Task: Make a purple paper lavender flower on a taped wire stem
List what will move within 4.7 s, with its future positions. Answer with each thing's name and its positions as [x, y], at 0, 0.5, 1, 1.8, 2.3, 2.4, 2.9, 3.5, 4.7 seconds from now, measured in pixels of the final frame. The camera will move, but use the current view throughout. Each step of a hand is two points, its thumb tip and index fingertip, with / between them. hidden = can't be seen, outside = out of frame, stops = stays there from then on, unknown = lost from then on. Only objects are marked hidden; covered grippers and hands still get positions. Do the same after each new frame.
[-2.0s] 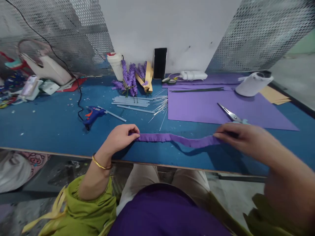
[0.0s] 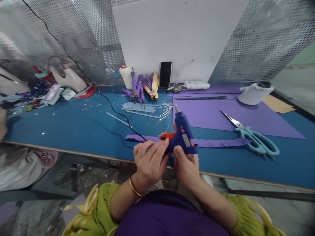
blue hot glue gun: [182, 133] [191, 122] [165, 135] [157, 140] [162, 135] [162, 135] [162, 135] [156, 138] [149, 128]
dark green stem wire: hidden hidden hidden hidden hidden hidden [189, 85] [98, 139] [133, 148]
left hand: [169, 150]/[168, 141] [135, 137]/[133, 133] [139, 146]/[139, 140] [131, 138]/[132, 135] [132, 139]/[132, 135] [131, 139]/[132, 135] [128, 137]/[128, 132] [105, 142]/[112, 148] [133, 144]/[134, 142]
right hand: [172, 144]/[167, 131] [184, 126]/[183, 122] [163, 142]/[160, 134] [171, 142]/[158, 136] [191, 96]/[192, 101] [192, 94]/[194, 101] [200, 84]/[197, 86] [163, 134]/[151, 133] [145, 135]/[144, 134]

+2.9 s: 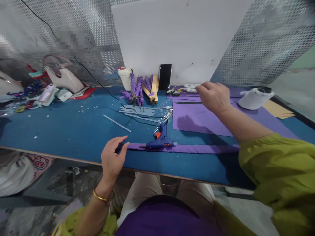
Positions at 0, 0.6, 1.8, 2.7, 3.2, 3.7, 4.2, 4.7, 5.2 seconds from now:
blue hot glue gun: [161, 140] [155, 144] [147, 133] [148, 133] [148, 133] [148, 133] [147, 125] [145, 122] [146, 120]
dark green stem wire: [190, 89] [93, 148] [131, 155] [132, 158] [133, 159] [132, 159] [126, 160] hidden hidden
left hand: [126, 143]/[126, 138] [101, 151]/[108, 157] [131, 151]/[132, 147] [132, 152]/[132, 147] [131, 152]/[132, 147] [131, 152]/[132, 147] [128, 148]/[128, 144] [150, 142]/[148, 140] [156, 144]/[148, 150]
right hand: [201, 88]/[198, 90] [163, 141]/[151, 139] [145, 141]/[143, 140] [144, 139]/[140, 137] unknown

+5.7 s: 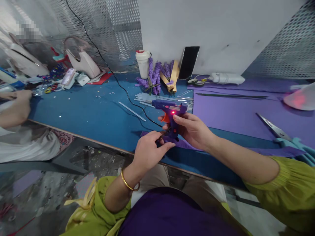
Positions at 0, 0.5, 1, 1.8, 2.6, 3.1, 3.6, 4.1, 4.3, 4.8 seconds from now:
purple fringed paper strip: [187, 145] [187, 145] [187, 145] [187, 145] [187, 145] [240, 157] [226, 152] [215, 140] stops
blue hot glue gun: [170, 113] [145, 100] [131, 101] [136, 102] stops
dark green stem wire: hidden hidden hidden [215, 140] [189, 118] [198, 121] [210, 125] [226, 131] [218, 129] [201, 117]
left hand: [173, 143]/[167, 142] [149, 138]/[148, 131] [149, 139]/[148, 133] [200, 123]/[194, 125] [196, 103]/[193, 106] [193, 143]/[188, 139] [191, 145]/[190, 142] [218, 140]/[212, 141] [205, 131]/[199, 131] [198, 134]/[191, 136]
right hand: [172, 116]/[166, 115] [153, 106]/[146, 100] [139, 103]/[136, 102] [238, 161]/[233, 160] [260, 171]/[256, 167] [288, 170]/[287, 156] [276, 159]/[267, 151] [236, 137]/[230, 142] [236, 132]/[233, 139] [240, 132]/[231, 133]

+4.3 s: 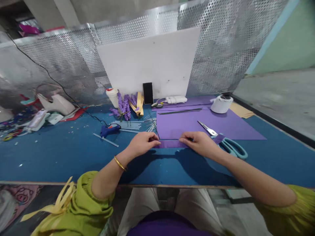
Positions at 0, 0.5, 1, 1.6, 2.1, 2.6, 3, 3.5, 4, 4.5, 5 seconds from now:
dark green stem wire: [169, 139] [158, 132] hidden hidden hidden hidden hidden hidden hidden hidden hidden
thin silver wire: hidden hidden hidden hidden hidden [143, 120] [139, 118] [138, 120] [126, 114] [139, 123] [147, 133]
left hand: [161, 143]/[159, 144] [158, 146]/[155, 150] [153, 138]/[152, 141] [150, 137]/[149, 137] [150, 131]/[149, 132] [143, 123]/[144, 123] [137, 119]/[138, 119] [132, 118]/[133, 120] [101, 112]/[103, 114] [121, 114]/[121, 116] [144, 122]/[142, 122]
right hand: [180, 139]/[182, 144] [184, 137]/[181, 140] [156, 135]/[158, 136] [152, 116]/[152, 118] [149, 114]/[150, 116] [142, 113]/[143, 115] [140, 118]/[140, 121] [143, 118]/[143, 120] [143, 124]/[145, 124] [154, 130]/[157, 137] [151, 139]/[149, 146]

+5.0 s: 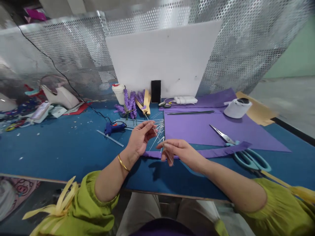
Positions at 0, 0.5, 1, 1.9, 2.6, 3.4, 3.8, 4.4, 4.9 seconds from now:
thin silver wire: [157, 135] [155, 137] [155, 139] [154, 140] [146, 125] [151, 122] [159, 139] [158, 140] [166, 127]
green floral tape roll: [162, 104] [162, 104] [162, 104] [162, 104] [161, 104] [171, 121] [194, 125] [188, 130] [182, 137]
left hand: [154, 122]/[152, 122] [145, 120]/[145, 121] [148, 122]/[149, 122] [147, 121]/[149, 121] [148, 125]/[149, 124] [154, 123]/[155, 123] [172, 129]/[174, 127] [172, 133]/[171, 137] [169, 129]/[168, 132]
right hand: [163, 143]/[158, 149] [162, 161]/[159, 143] [161, 159]/[159, 144] [159, 157]/[164, 166] [162, 106]/[163, 105] [175, 127]/[172, 127] [201, 118]/[201, 126] [191, 123]/[195, 130] [182, 128]/[178, 126]

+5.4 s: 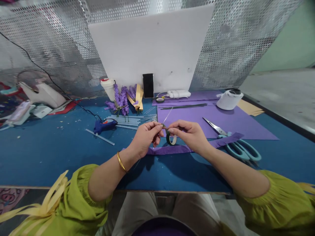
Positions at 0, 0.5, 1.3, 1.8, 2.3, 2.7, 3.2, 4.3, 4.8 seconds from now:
thin silver wire: [164, 122] [173, 121] [259, 94] [174, 128] [173, 132] [175, 128] [174, 123] [171, 125] [171, 127]
green floral tape roll: [171, 138] [172, 141] [164, 141] [161, 140] [159, 142] [167, 142] [157, 151] [156, 146] [156, 147]
left hand: [164, 125]/[163, 129] [171, 130]/[170, 133] [165, 126]/[166, 129] [167, 128]/[169, 132] [169, 134]/[174, 132] [174, 133]/[176, 133] [169, 129]/[169, 133] [164, 125]/[164, 126] [164, 123]/[162, 128]
right hand: [168, 129]/[168, 131] [172, 122]/[171, 124] [228, 110]/[229, 113] [174, 130]/[170, 129] [173, 130]/[169, 130] [174, 128]/[172, 129] [175, 127]/[171, 126] [177, 130]/[167, 122] [176, 130]/[168, 124]

